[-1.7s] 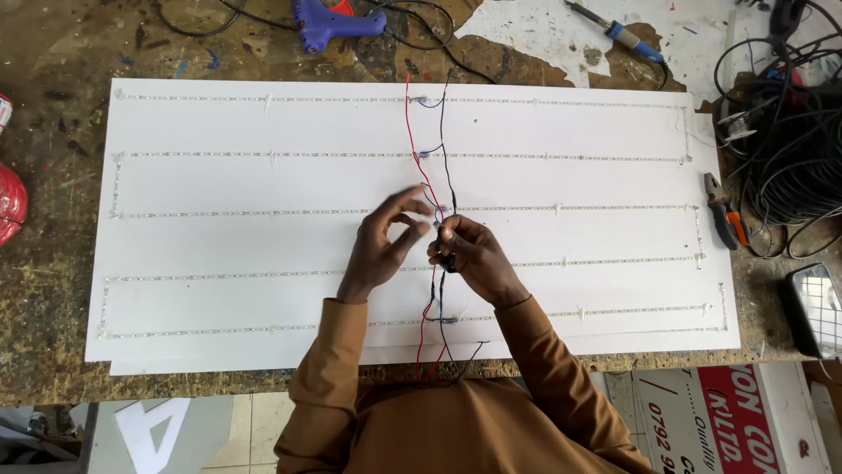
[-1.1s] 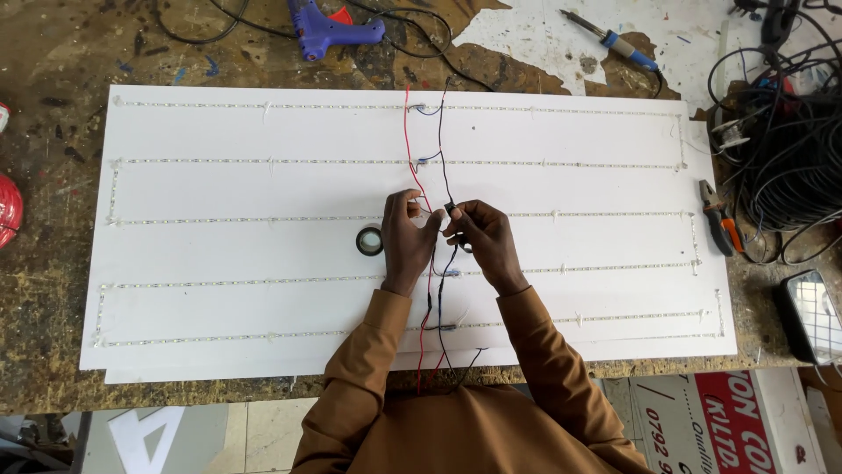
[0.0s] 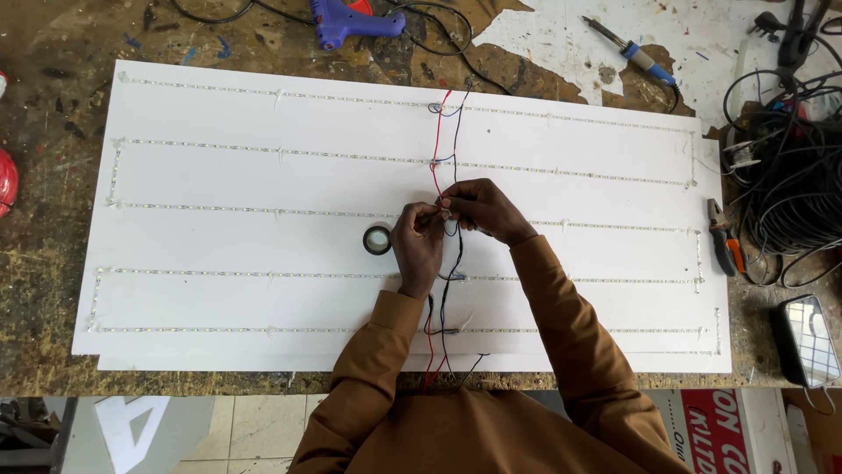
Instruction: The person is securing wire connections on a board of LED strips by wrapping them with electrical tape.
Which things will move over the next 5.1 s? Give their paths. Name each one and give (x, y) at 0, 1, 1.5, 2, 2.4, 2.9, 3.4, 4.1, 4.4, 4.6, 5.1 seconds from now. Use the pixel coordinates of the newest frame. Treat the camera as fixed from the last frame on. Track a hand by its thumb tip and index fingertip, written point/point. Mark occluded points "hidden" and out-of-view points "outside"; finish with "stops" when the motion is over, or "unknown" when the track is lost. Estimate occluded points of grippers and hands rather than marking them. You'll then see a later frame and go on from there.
strip of black electrical tape: (441, 204) (445, 202) (444, 200) (447, 200) (449, 200) (442, 193) (439, 198) (418, 181) (424, 188) (460, 199) (455, 189)
left hand: (443, 210)/(435, 209) (444, 212)/(448, 209) (442, 208)/(435, 197) (437, 208)/(443, 199) (437, 207)/(441, 199) (441, 210)/(447, 209) (446, 211)/(447, 211) (440, 204)/(447, 195) (443, 202)/(452, 198) (445, 204)/(453, 201) (441, 203)/(446, 196)
right hand: (443, 201)/(436, 203) (446, 204)/(441, 208) (448, 200)/(442, 204) (448, 195)/(451, 209) (458, 198)/(460, 210) (439, 178)/(441, 190) (428, 187)/(430, 194) (439, 153)/(434, 158) (442, 186)/(442, 171) (445, 192)/(445, 189) (464, 181)/(464, 195)

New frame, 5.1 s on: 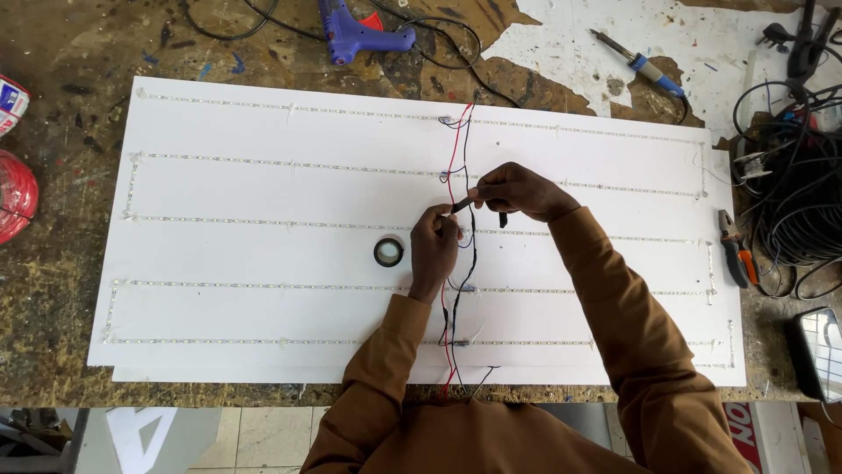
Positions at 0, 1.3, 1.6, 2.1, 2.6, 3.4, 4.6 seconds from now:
strip of black electrical tape: (464, 203) (430, 204) (417, 200) (438, 207) (460, 202) (442, 203) (431, 201)
right hand: (473, 195)/(473, 209) (412, 200)/(424, 209) (422, 138)/(422, 152) (454, 188)/(442, 186) (467, 198)/(469, 203) (435, 199)/(443, 205) (456, 187)/(439, 176)

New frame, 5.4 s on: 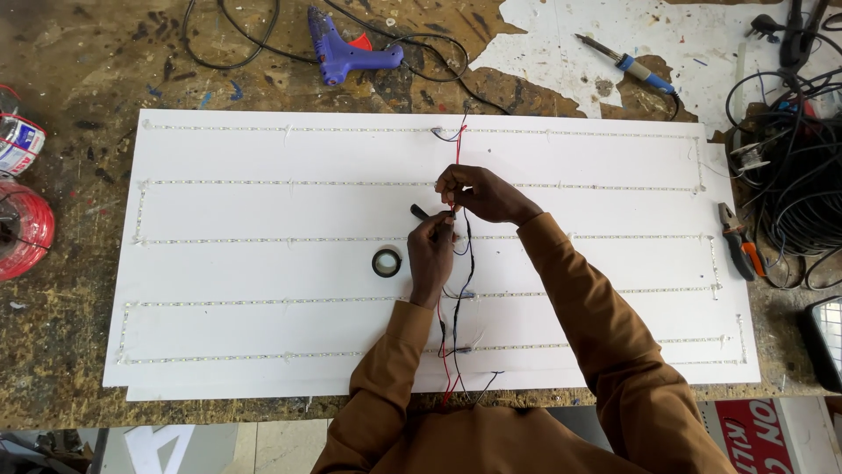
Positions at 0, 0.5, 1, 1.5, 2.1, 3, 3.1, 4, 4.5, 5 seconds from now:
strip of black electrical tape: (422, 213) (457, 218) (454, 207) (453, 204) (442, 203) (424, 212) (425, 213) (422, 209) (449, 209) (453, 209)
right hand: (449, 196)/(439, 192) (456, 183)/(454, 168) (458, 206)/(461, 207) (460, 200)/(459, 202) (437, 202)/(439, 204) (443, 198)/(444, 183) (440, 196)/(444, 183) (445, 194)/(446, 179) (456, 209)/(454, 203) (455, 208)/(458, 208)

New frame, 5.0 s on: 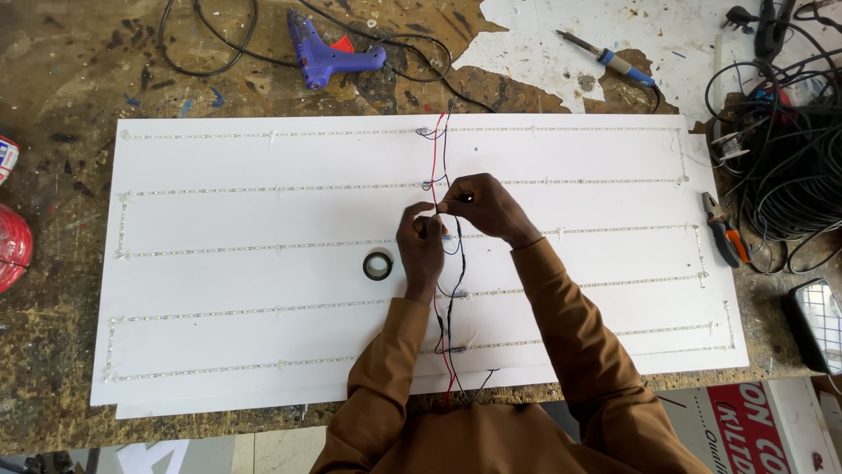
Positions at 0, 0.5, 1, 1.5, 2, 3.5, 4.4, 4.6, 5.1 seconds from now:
strip of black electrical tape: (441, 208) (420, 209) (406, 220) (417, 218) (437, 205) (420, 211) (412, 215) (408, 207) (418, 210)
left hand: (435, 218)/(434, 205) (435, 214)/(437, 213) (428, 217)/(444, 227) (430, 219)/(394, 217) (440, 219)/(441, 215) (428, 217)/(430, 217) (422, 213)/(428, 211) (420, 213)/(420, 203) (436, 222)/(432, 222)
right hand: (442, 208)/(445, 207) (411, 212)/(406, 215) (430, 201)/(431, 204) (432, 189)/(434, 200) (432, 194)/(427, 197) (417, 212)/(432, 218) (427, 201)/(424, 205) (423, 200)/(420, 205) (429, 201)/(416, 197)

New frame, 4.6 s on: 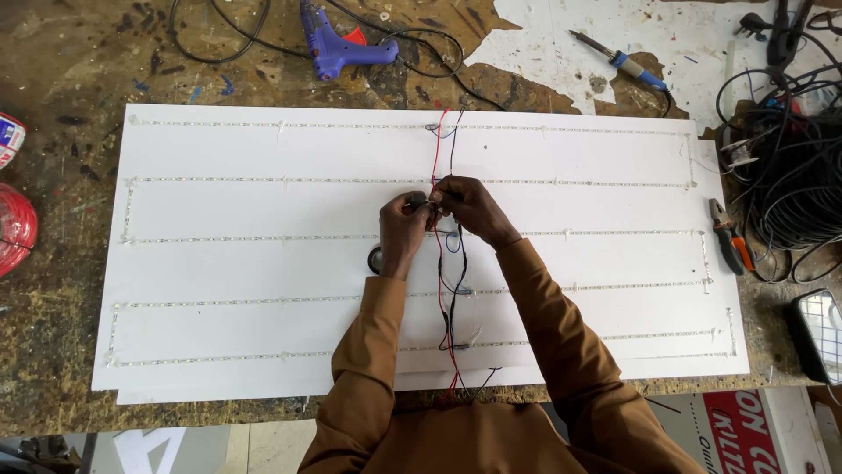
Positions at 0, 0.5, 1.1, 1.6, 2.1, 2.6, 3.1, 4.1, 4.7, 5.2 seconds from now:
strip of black electrical tape: (416, 201) (427, 204) (444, 204) (436, 207) (413, 202) (407, 203) (415, 204) (453, 209) (416, 199) (425, 202)
left hand: (428, 207)/(428, 197) (444, 216)/(440, 217) (436, 212)/(447, 211) (438, 217)/(445, 219) (435, 206)/(444, 222) (425, 213)/(441, 221) (426, 212)/(420, 210) (434, 217)/(438, 211) (427, 204)/(435, 207) (431, 204)/(425, 206)
right hand: (432, 194)/(429, 199) (438, 195)/(426, 191) (455, 208)/(456, 210) (429, 200)/(432, 205) (442, 180)/(435, 183) (431, 198)/(428, 197) (435, 195)/(432, 193) (442, 196)/(446, 205) (441, 182)/(436, 192) (434, 202)/(420, 197)

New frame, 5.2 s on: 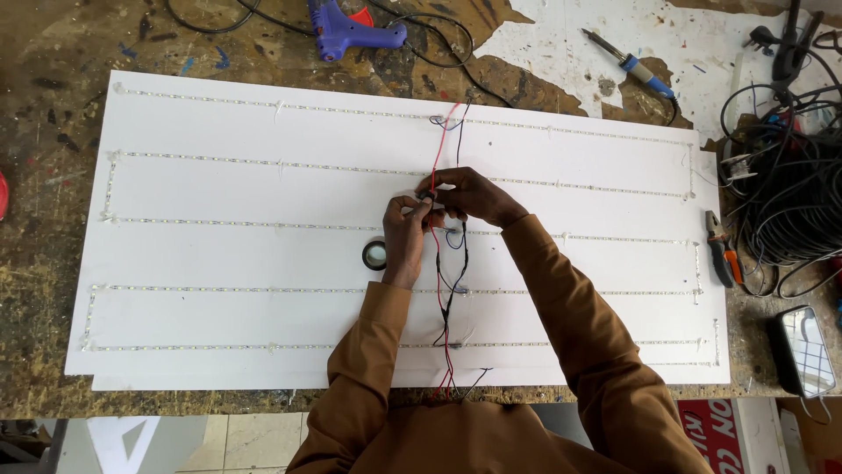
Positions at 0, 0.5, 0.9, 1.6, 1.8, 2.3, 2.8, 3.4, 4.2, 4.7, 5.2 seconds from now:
strip of black electrical tape: (426, 196) (438, 199) (442, 199) (436, 198) (425, 193) (420, 191) (432, 204) (439, 209) (437, 201) stops
left hand: (432, 198)/(426, 200) (436, 206)/(445, 211) (431, 208)/(439, 212) (444, 210)/(443, 204) (436, 199)/(440, 206) (431, 201)/(438, 206) (428, 208)/(436, 200) (430, 214)/(421, 194) (425, 202)/(435, 204) (426, 196)/(427, 189) (424, 195)/(419, 183)
right hand: (435, 196)/(421, 190) (439, 193)/(433, 194) (451, 200)/(452, 206) (437, 193)/(437, 202) (437, 161)/(438, 191) (435, 184)/(440, 201) (435, 184)/(438, 195) (437, 181)/(437, 190) (442, 179)/(439, 190) (434, 190)/(438, 191) (436, 187)/(442, 188)

